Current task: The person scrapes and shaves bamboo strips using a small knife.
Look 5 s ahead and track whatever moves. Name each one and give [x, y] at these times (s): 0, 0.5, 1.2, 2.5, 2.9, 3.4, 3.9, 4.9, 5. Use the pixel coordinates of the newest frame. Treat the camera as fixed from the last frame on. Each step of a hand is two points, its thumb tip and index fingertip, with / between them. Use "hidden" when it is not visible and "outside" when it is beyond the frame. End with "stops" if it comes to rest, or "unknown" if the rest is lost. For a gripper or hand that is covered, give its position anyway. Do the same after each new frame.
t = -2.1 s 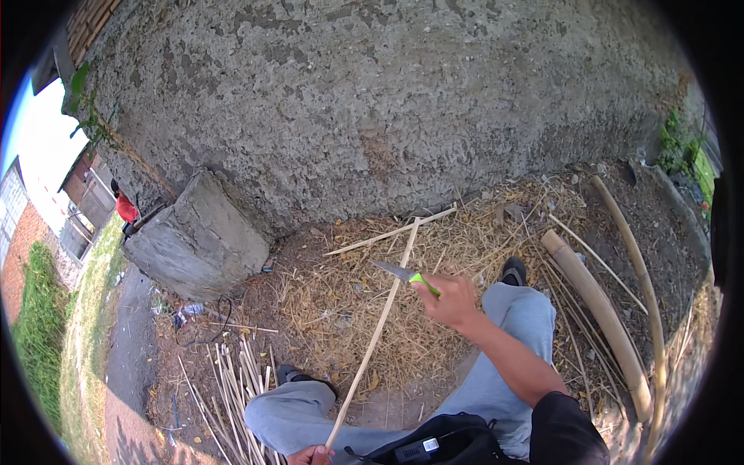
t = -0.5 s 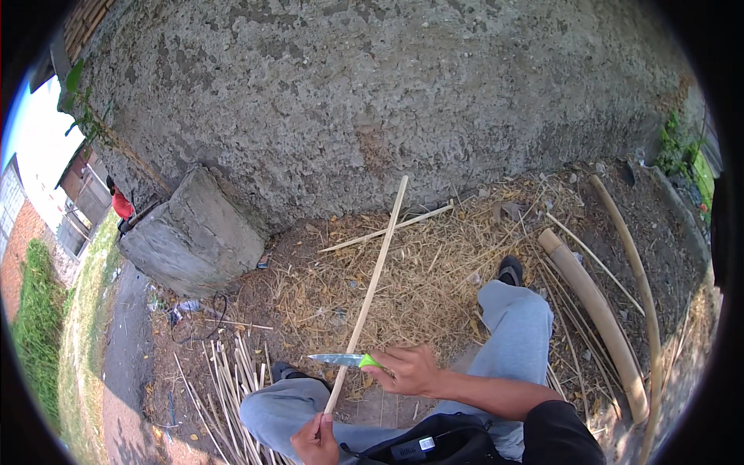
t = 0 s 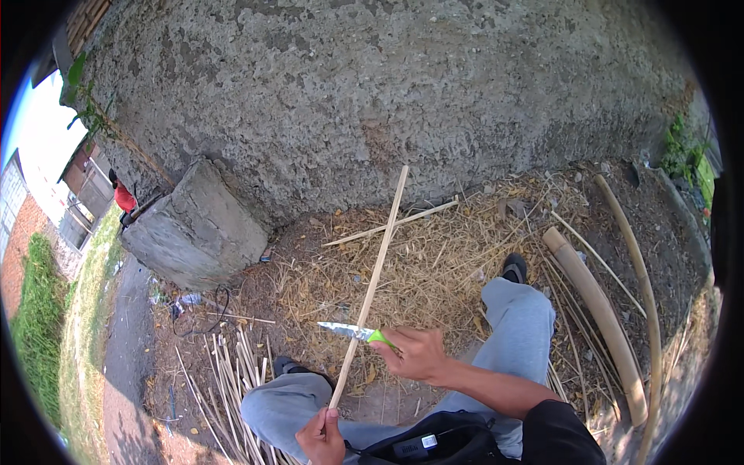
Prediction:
small knife with green handle: [365, 335] [381, 306] [394, 283] [416, 278] [381, 324] [376, 325] [417, 258] [353, 367] [357, 363]
long thin bamboo strip: [364, 312] [368, 318] [363, 334] [343, 357] [346, 353] [353, 332] [365, 363] [357, 315] [363, 312]
left hand: [330, 411]/[330, 417] [328, 424]/[332, 429] [323, 447]/[323, 446] [303, 463]/[301, 462] [310, 457]/[310, 459] [324, 443]/[330, 452] outside [327, 416]/[327, 414] [329, 415]/[335, 415]
right hand: [377, 341]/[383, 330] [394, 314]/[399, 306] [402, 293]/[407, 286] [420, 280]/[412, 299] [387, 335]/[386, 324] [387, 334]/[390, 325] [421, 267]/[425, 267] [365, 375]/[367, 360] [366, 375]/[369, 360]

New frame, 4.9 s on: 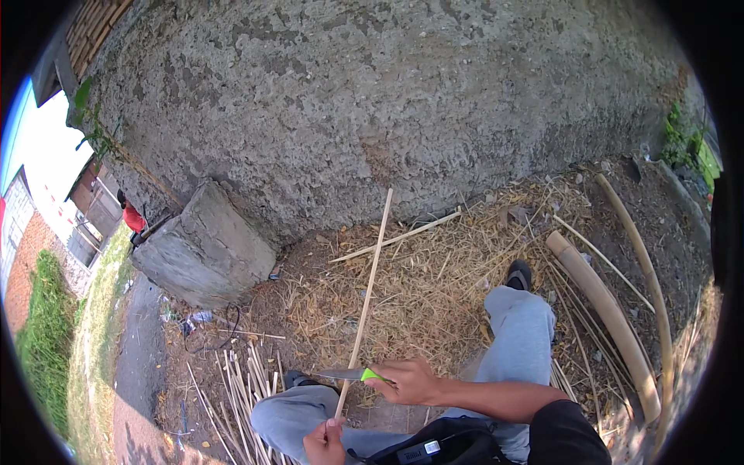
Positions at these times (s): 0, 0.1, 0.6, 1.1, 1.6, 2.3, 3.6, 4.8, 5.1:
small knife with green handle: [358, 374] [361, 371] [396, 303] [469, 248] [430, 281] [478, 235] [544, 254] [557, 259] [554, 260]
long thin bamboo strip: [362, 325] [367, 323] [373, 346] [352, 373] [354, 367] [360, 312] [417, 305] [395, 280] [391, 281]
left hand: [334, 423]/[334, 421] [336, 421]/[342, 422] [337, 451]/[344, 458] outside [302, 453]/[296, 448] [312, 341]/[308, 334] [319, 303]/[303, 290] [265, 293]/[265, 289] [265, 293]/[268, 292]
right hand: [370, 382]/[372, 368] [371, 382]/[373, 367] [402, 313]/[405, 307] [464, 249]/[453, 261] [435, 290]/[446, 290] [454, 250]/[454, 253] [543, 238]/[532, 237] [553, 240]/[547, 239] [556, 239]/[547, 242]

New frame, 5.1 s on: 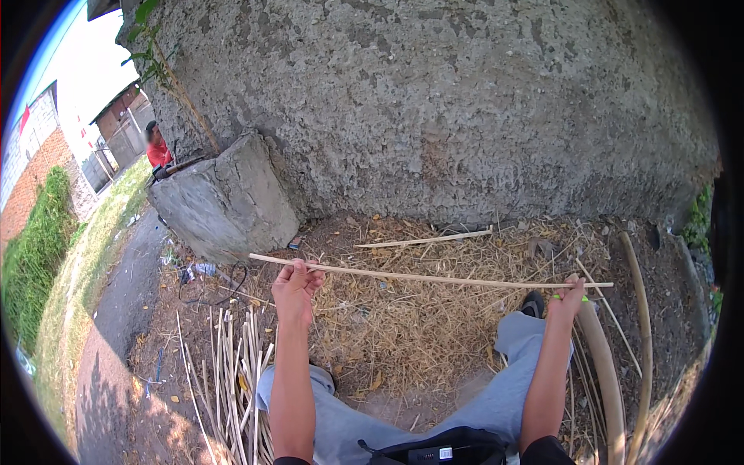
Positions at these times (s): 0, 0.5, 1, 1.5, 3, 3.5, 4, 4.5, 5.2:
small knife with green handle: [578, 299] [559, 297] [509, 279] [449, 291] [388, 361] [467, 267] [436, 310] [391, 347] [499, 260]
long thin bamboo strip: [435, 279] [422, 266] [243, 265] [350, 306] [383, 343] [390, 376] [357, 354] [374, 360] [373, 371]
left hand: [302, 260]/[304, 260] [358, 277]/[350, 251] [185, 274]/[192, 262] [325, 331]/[329, 322] [362, 387]/[366, 385] [358, 429]/[360, 436] [343, 407]/[341, 400] [355, 406]/[357, 404] [342, 424]/[346, 425]
right hand: [584, 280]/[577, 280] [562, 279]/[555, 279] [497, 277]/[493, 282] [457, 304]/[456, 293] [404, 365]/[410, 352] [481, 276]/[477, 281] [440, 325]/[433, 320] [397, 364]/[403, 350] [500, 265]/[485, 277]

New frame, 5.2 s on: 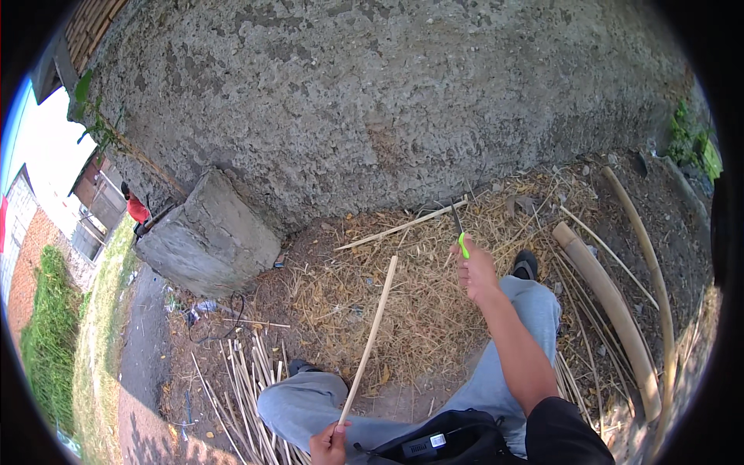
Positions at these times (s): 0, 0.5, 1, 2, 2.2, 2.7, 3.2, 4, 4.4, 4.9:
small knife with green handle: [460, 234] [357, 380] [382, 314] [391, 298] [385, 301] [412, 279] [368, 371] [428, 262] [390, 325] [366, 381]
long thin bamboo strip: [360, 370] [349, 363] [359, 366] [356, 374] [356, 372] [357, 376] [364, 360] [365, 366] [348, 355] [362, 359]
left hand: [341, 425]/[348, 425] [339, 405]/[349, 407] [344, 418]/[344, 414] [337, 430]/[339, 431] [336, 431]/[337, 431] [335, 431]/[339, 435] [350, 406]/[360, 416] [345, 424]/[354, 433] [341, 410]/[352, 422] [347, 403]/[362, 412]
right hand: [463, 239]/[450, 255] [370, 387]/[373, 373] [396, 318]/[402, 314] [395, 309]/[401, 307] [390, 317]/[395, 312] [416, 289]/[421, 293] [382, 371]/[387, 359] [421, 283]/[426, 284] [395, 332]/[397, 331] [378, 387]/[380, 374]

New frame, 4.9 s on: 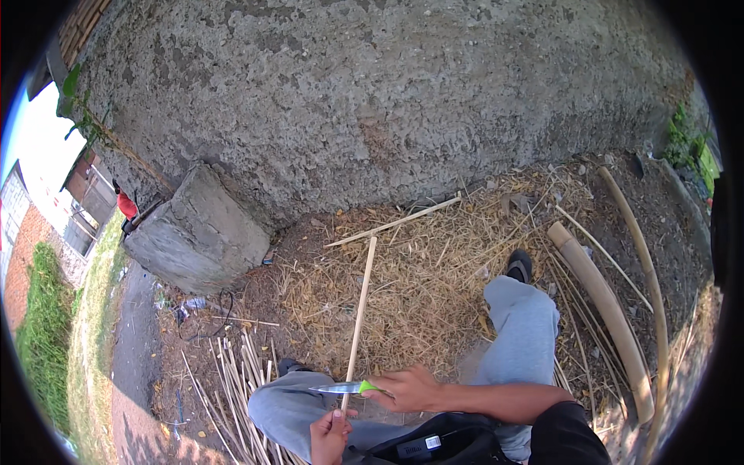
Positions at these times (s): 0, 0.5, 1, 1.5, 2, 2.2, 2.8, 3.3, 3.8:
small knife with green handle: [356, 387] [384, 306] [366, 340] [412, 271] [361, 357] [347, 387] [361, 337] [368, 320] [407, 283]
long thin bamboo strip: [351, 364] [362, 372] [359, 369] [362, 380] [345, 372] [341, 368] [348, 367] [349, 369] [336, 372]
left hand: [337, 409]/[352, 418] [344, 425]/[357, 431] [341, 427]/[355, 434] [335, 440]/[348, 450] [329, 426]/[341, 432] [333, 420]/[341, 432] [336, 428]/[341, 430] [336, 438]/[339, 440] [321, 439]/[326, 444]
right hand: [368, 393]/[370, 380] [387, 322]/[391, 315] [384, 330]/[387, 323] [413, 282]/[419, 286] [372, 366]/[373, 357] [362, 383]/[364, 372] [377, 335]/[380, 328] [381, 325]/[384, 319] [409, 290]/[414, 297]

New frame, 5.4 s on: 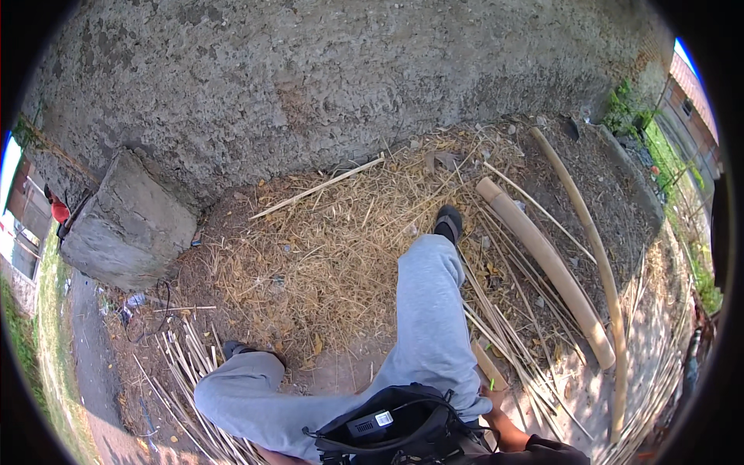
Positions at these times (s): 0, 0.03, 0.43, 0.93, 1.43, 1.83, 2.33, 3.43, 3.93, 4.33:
small knife with green handle: [493, 382] [495, 386] [508, 374] [505, 349] [519, 345] [554, 331] [404, 223] [385, 195] [304, 262] [315, 247]
long flat bamboo strip: [515, 339] [515, 339] [515, 339] [515, 339] [519, 350] [552, 292] [386, 220] [305, 227] [263, 271] [270, 265]
left hand: [262, 423]/[243, 414] [254, 424]/[236, 416] [218, 415]/[198, 413] [216, 420]/[199, 418] [219, 418]/[203, 417] [220, 415]/[197, 418] [265, 308]/[239, 278] [246, 282]/[241, 278] stops
right hand: [481, 385]/[483, 393] [483, 388]/[484, 396] [500, 383]/[508, 381] [501, 356]/[508, 355] [517, 350]/[521, 357] [550, 333]/[552, 340] [428, 232]/[430, 218] [361, 208]/[364, 205] [329, 260]/[318, 249] [337, 247]/[325, 233]

